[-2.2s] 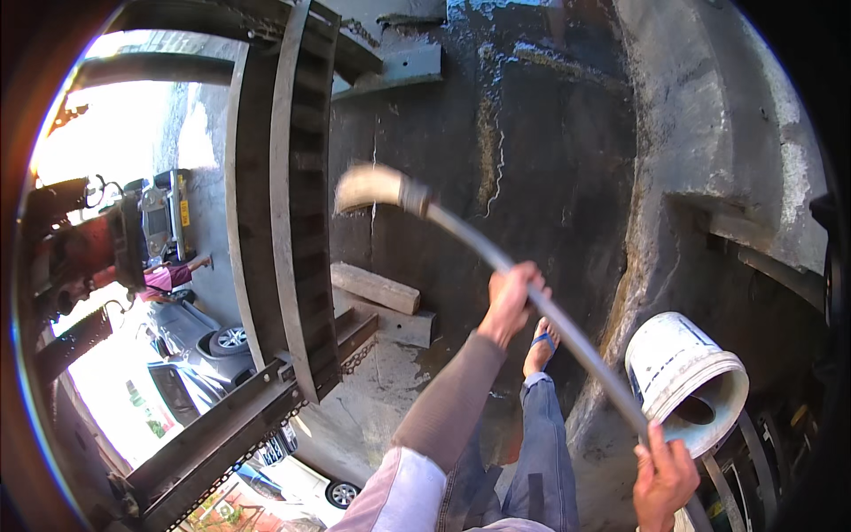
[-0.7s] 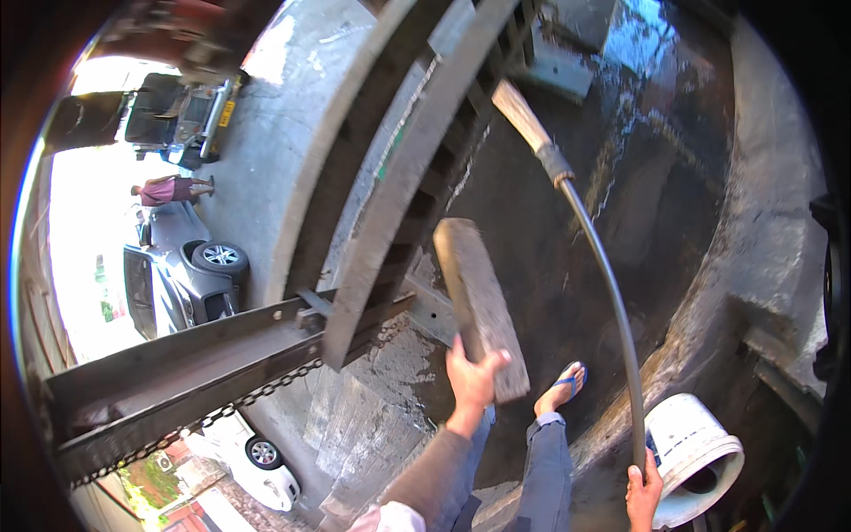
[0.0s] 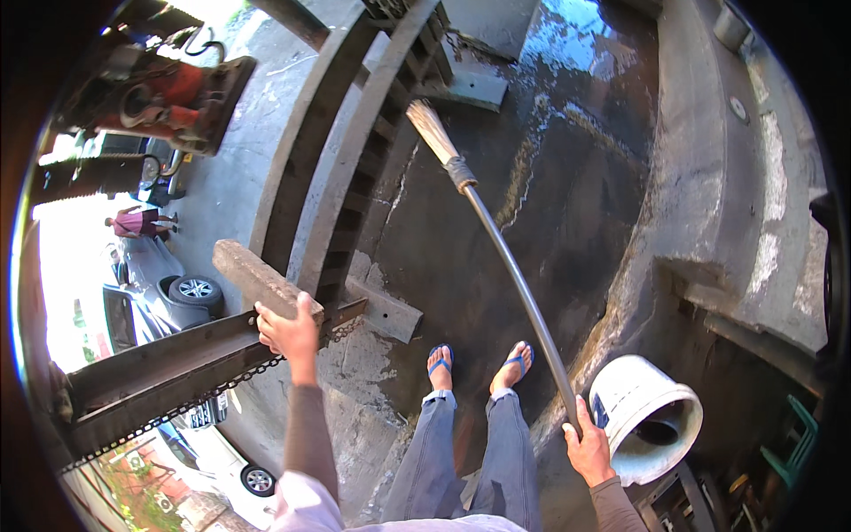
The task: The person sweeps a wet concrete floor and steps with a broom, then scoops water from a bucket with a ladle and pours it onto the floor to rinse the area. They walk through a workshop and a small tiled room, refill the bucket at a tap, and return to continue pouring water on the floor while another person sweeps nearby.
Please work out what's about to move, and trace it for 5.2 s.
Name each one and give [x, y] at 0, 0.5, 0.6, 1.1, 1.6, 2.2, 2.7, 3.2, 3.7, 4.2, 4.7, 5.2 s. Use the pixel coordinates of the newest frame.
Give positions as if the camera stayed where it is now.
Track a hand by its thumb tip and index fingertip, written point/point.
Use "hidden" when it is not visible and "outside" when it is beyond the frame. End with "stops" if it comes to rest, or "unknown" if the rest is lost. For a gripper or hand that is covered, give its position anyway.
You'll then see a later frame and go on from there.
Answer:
long-handled straw broom: [508, 259] [446, 377] [476, 348] [493, 359] [546, 310] [526, 325] [521, 298] [515, 271] [576, 330] [524, 386] [520, 396] [483, 393]
left hand: [305, 298]/[257, 309] [471, 396]/[470, 399] [497, 366]/[497, 372] [523, 383]/[524, 388] [569, 358]/[567, 358] [544, 370]/[543, 369] [531, 325]/[531, 328] [517, 320]/[515, 324] [562, 393]/[552, 380] [501, 444]/[491, 430] [502, 451]/[499, 442] [476, 431]/[461, 418]
right hand: [565, 429]/[579, 398] [546, 508]/[550, 479] [564, 490]/[576, 458] [602, 497]/[608, 465] [606, 500]/[621, 469] [563, 524]/[579, 492] [570, 475]/[590, 441] [534, 477]/[552, 446] [513, 524]/[530, 507] outside outside outside/[446, 528]

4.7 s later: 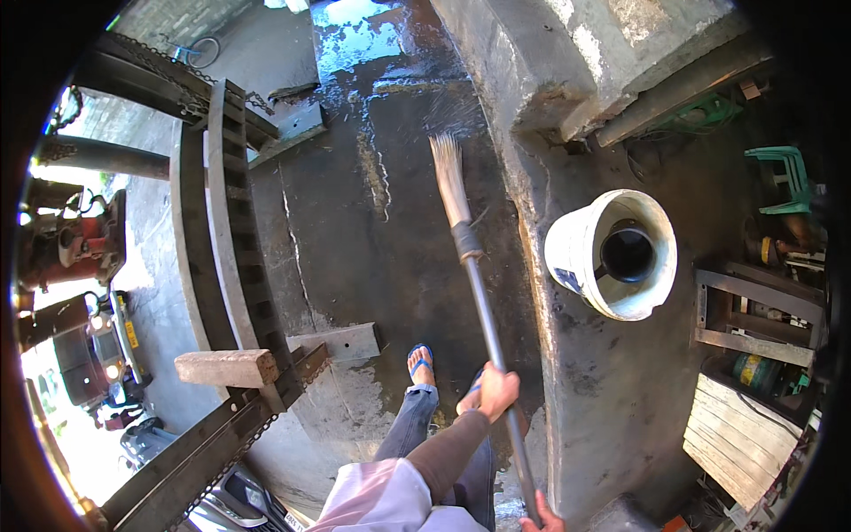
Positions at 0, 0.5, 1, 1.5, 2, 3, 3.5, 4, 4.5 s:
long-handled straw broom: [487, 319] [452, 340] [446, 224] [396, 159] [391, 104] [389, 38] [383, 10] [344, 19] [347, 57]
left hand: [513, 379]/[506, 374] [480, 380]/[460, 380] [467, 276]/[450, 274] [427, 205]/[412, 214] [417, 148]/[403, 152] [402, 75]/[390, 78] [395, 42]/[383, 46] [359, 49]/[350, 53] [366, 101]/[355, 108]
right hand: [521, 527]/[526, 517] [512, 506]/[521, 483] [497, 406]/[504, 384] [456, 324]/[473, 298] [447, 216]/[461, 206] [393, 61]/[418, 61] [372, 27]/[392, 28] [353, 42]/[370, 41] [375, 76]/[392, 75]

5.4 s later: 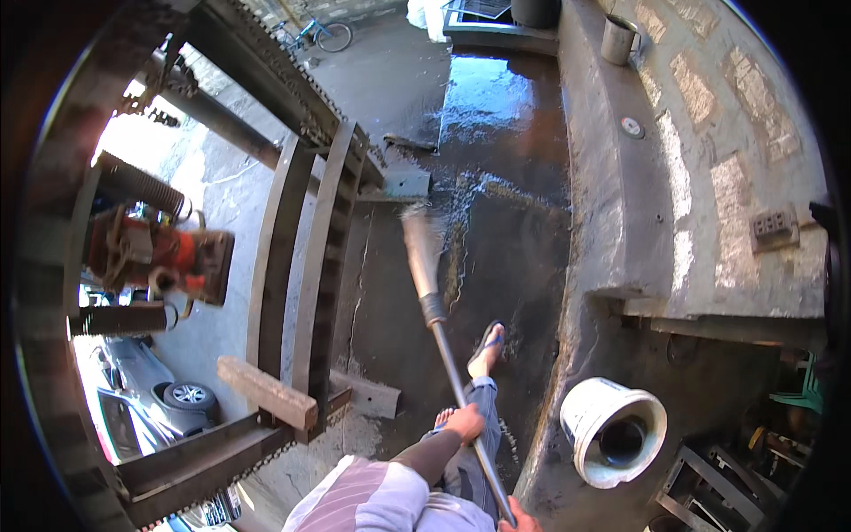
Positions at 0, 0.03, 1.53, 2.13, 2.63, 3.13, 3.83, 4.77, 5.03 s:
long-handled straw broom: [449, 366] [439, 373] [460, 429] [540, 469] outside outside outside outside outside
left hand: [485, 409]/[482, 406] [475, 418]/[472, 414] [493, 468]/[494, 465] [553, 497]/[552, 494] outside outside outside outside outside
right hand: [503, 515]/[512, 491] [499, 521]/[507, 497] outside outside outside outside outside outside outside

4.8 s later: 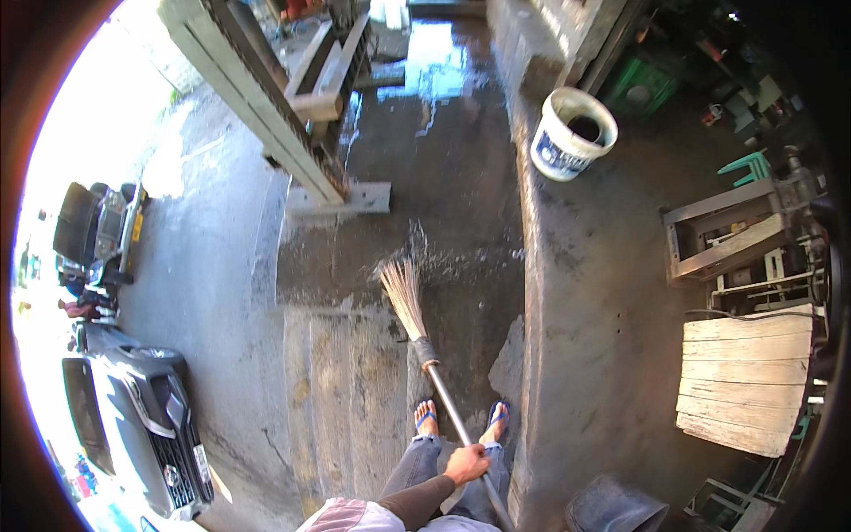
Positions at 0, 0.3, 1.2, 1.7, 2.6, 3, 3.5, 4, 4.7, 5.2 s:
long-handled straw broom: [449, 406] [556, 363] outside [468, 31] [481, 88] [525, 107] [632, 152] [644, 239] [454, 358] [441, 401]
white plastic bucket: [573, 134] [573, 134] [573, 134] [562, 146] [525, 225] [438, 351] [383, 398] [384, 449] [450, 499] [475, 450]
black water ladle: [584, 129] [584, 129] [584, 129] [584, 129] [538, 221] [444, 352] [395, 401] [404, 460] outside outside
left hand: [491, 457]/[486, 457] [592, 404]/[580, 379] outside [465, 8]/[456, 14] [520, 36]/[518, 39] [587, 80]/[578, 82] [627, 180]/[608, 167] [642, 262]/[627, 249] [572, 254]/[563, 236] [633, 379]/[626, 342]
right hand: outside [674, 507]/[689, 478] [598, 182]/[591, 182] [557, 157]/[554, 173] [506, 217]/[492, 223] [432, 337]/[418, 334] [372, 422]/[367, 416] [375, 485]/[370, 475] [440, 516]/[440, 509] [444, 463]/[444, 456]

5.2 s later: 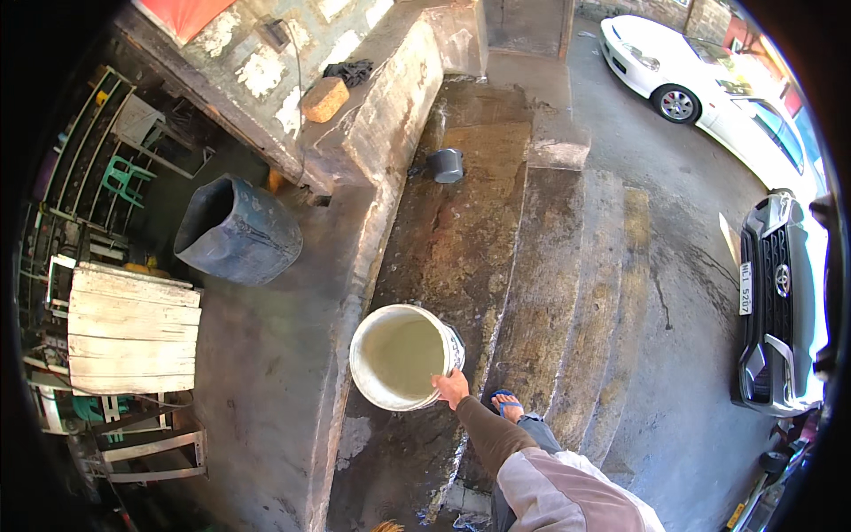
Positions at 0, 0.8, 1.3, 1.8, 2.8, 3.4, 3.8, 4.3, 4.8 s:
long-handled straw broom: [387, 527] [601, 340] [623, 225] [583, 204] [592, 215] [596, 195] [591, 193] [577, 213] [593, 232]
left hand: outside [695, 341]/[691, 336] [657, 286]/[664, 273] [448, 173]/[436, 162] [514, 232]/[503, 240] [588, 194]/[574, 193] [585, 194]/[577, 193] [577, 217]/[565, 216] [577, 228]/[565, 222]
right hand: [434, 379]/[436, 380] [618, 303]/[598, 302] [627, 231]/[633, 244] [586, 204]/[598, 218] [597, 220]/[602, 238] [624, 227]/[624, 236] [624, 219]/[626, 225] [622, 255]/[623, 265] [621, 281]/[622, 293]

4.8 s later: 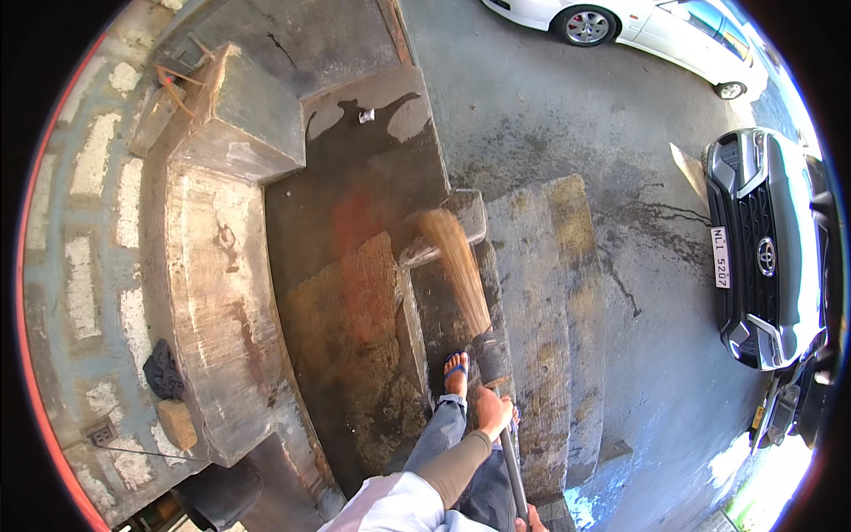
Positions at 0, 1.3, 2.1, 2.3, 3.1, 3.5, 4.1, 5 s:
long-handled straw broom: [501, 419] [440, 404] [470, 279] [468, 176] [441, 240] [466, 375] [510, 353] [531, 406]
left hand: [484, 402]/[469, 395] [451, 382]/[432, 388] [482, 288]/[469, 286] [481, 191]/[467, 190] [443, 341]/[439, 336] [447, 487]/[451, 483] [539, 352]/[515, 355] [556, 396]/[549, 395]
right hand: [515, 526]/[523, 516] [513, 510]/[520, 500] [542, 363]/[546, 341] [540, 272]/[542, 254] [531, 281]/[524, 264] [572, 391]/[572, 376] [608, 380]/[615, 368] [630, 391]/[630, 377]

